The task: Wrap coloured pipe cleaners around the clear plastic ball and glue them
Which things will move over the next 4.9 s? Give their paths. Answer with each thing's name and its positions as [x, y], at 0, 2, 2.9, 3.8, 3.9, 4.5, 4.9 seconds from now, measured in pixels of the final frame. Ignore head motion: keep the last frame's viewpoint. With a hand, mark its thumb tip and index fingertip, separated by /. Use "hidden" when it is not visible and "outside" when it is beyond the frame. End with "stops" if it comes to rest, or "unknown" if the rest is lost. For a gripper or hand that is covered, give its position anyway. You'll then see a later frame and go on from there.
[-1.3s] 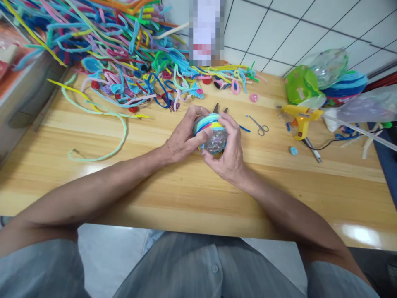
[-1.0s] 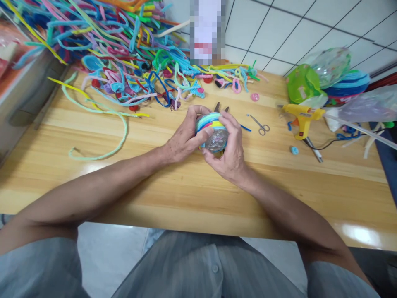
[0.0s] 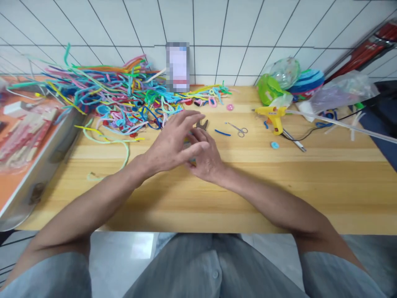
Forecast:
clear plastic ball wrapped in coloured pipe cleaners: [192, 151] [182, 149] [186, 148] [189, 144] [188, 144] [191, 149] [191, 149]
left hand: [209, 148]/[208, 118] [217, 146]/[207, 144] [190, 74]/[179, 83] [148, 76]/[146, 87] [161, 89]/[157, 103] [177, 116]/[182, 128] [198, 129]/[197, 143]
right hand: [185, 157]/[182, 136] [185, 158]/[170, 146] [187, 158]/[175, 143] [188, 155]/[188, 128] [186, 152]/[190, 126] [202, 129]/[197, 117] [209, 124]/[213, 137]

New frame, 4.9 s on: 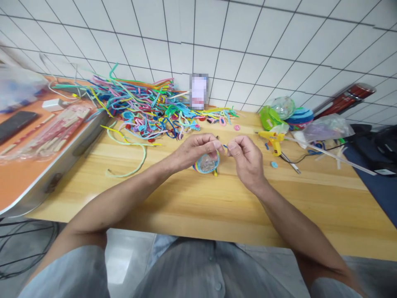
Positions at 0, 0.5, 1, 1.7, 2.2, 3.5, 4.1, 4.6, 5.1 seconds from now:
left hand: [225, 143]/[216, 153] [182, 128]/[181, 137] [188, 145]/[194, 144] [200, 184]/[203, 142] [201, 179]/[203, 142] [200, 162]/[201, 139] unknown
right hand: [230, 140]/[229, 150] [274, 155]/[279, 158] [238, 154]/[235, 154] [242, 159]/[245, 161] [247, 151]/[246, 163] [259, 146]/[259, 147] [263, 146]/[262, 147] [246, 152]/[244, 154] [261, 146]/[263, 154]

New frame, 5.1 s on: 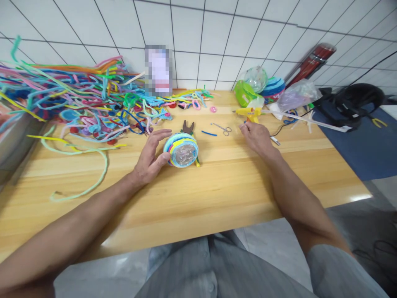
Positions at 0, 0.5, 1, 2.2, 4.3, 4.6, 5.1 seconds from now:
yellow hot glue gun: [249, 113] [252, 114] [264, 113] [259, 126] hidden [231, 134] [228, 145]
left hand: [169, 154]/[172, 135] [172, 158]/[174, 134] [172, 158]/[175, 135] [175, 164]/[173, 130] [188, 154]/[185, 130] [185, 153]/[180, 128] [190, 162]/[180, 130]
right hand: [240, 125]/[243, 133] [250, 122]/[258, 119] [260, 123]/[260, 118] [258, 136]/[257, 133] unknown

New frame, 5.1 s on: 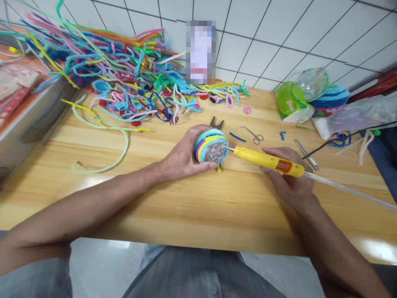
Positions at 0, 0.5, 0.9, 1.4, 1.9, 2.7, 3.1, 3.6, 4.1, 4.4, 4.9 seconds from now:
yellow hot glue gun: [269, 161] [255, 174] [254, 172] [252, 169] [249, 171] [239, 173] [241, 173] [239, 171] [264, 162] [260, 149] [253, 146]
right hand: [260, 165]/[262, 149] [255, 173]/[255, 158] [253, 173]/[250, 160] [253, 172]/[249, 158] [251, 172]/[247, 161] [254, 168]/[245, 167] [256, 163]/[244, 166] [255, 166]/[242, 170] [253, 166]/[251, 155] [257, 161]/[254, 166] [257, 153]/[254, 166]

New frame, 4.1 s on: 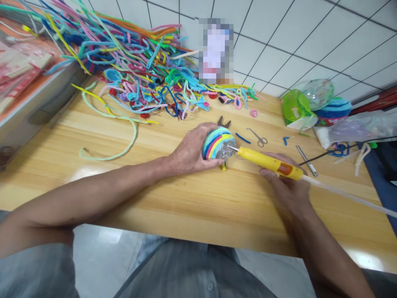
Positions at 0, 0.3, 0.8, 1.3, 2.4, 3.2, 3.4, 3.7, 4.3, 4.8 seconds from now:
yellow hot glue gun: [270, 163] [268, 150] [261, 147] [258, 147] [268, 166] [249, 177] [252, 175] [252, 177] [255, 173] [255, 173]
right hand: [258, 167]/[257, 156] [265, 161]/[259, 167] [264, 154]/[259, 167] [261, 152]/[258, 165] [264, 171]/[263, 162] [258, 174]/[252, 168] [259, 174]/[254, 165] [258, 178]/[255, 166] [259, 175]/[257, 164] [261, 175]/[256, 163]

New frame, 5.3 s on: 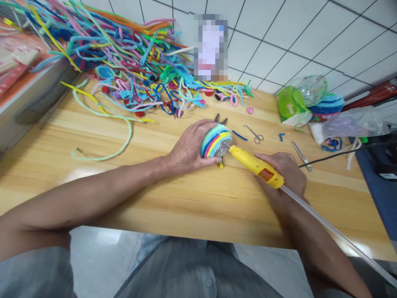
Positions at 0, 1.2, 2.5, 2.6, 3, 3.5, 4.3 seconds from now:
yellow hot glue gun: [257, 166] [259, 164] [268, 140] [266, 144] [266, 150] [261, 149] [264, 144]
left hand: [220, 163]/[220, 127] [220, 162]/[220, 127] [221, 161]/[217, 121] stops
right hand: [252, 168]/[249, 157] [250, 166]/[248, 160] [252, 148]/[255, 149] [253, 150]/[253, 152] [249, 153]/[251, 152] [240, 152]/[247, 149] [252, 150]/[248, 153]

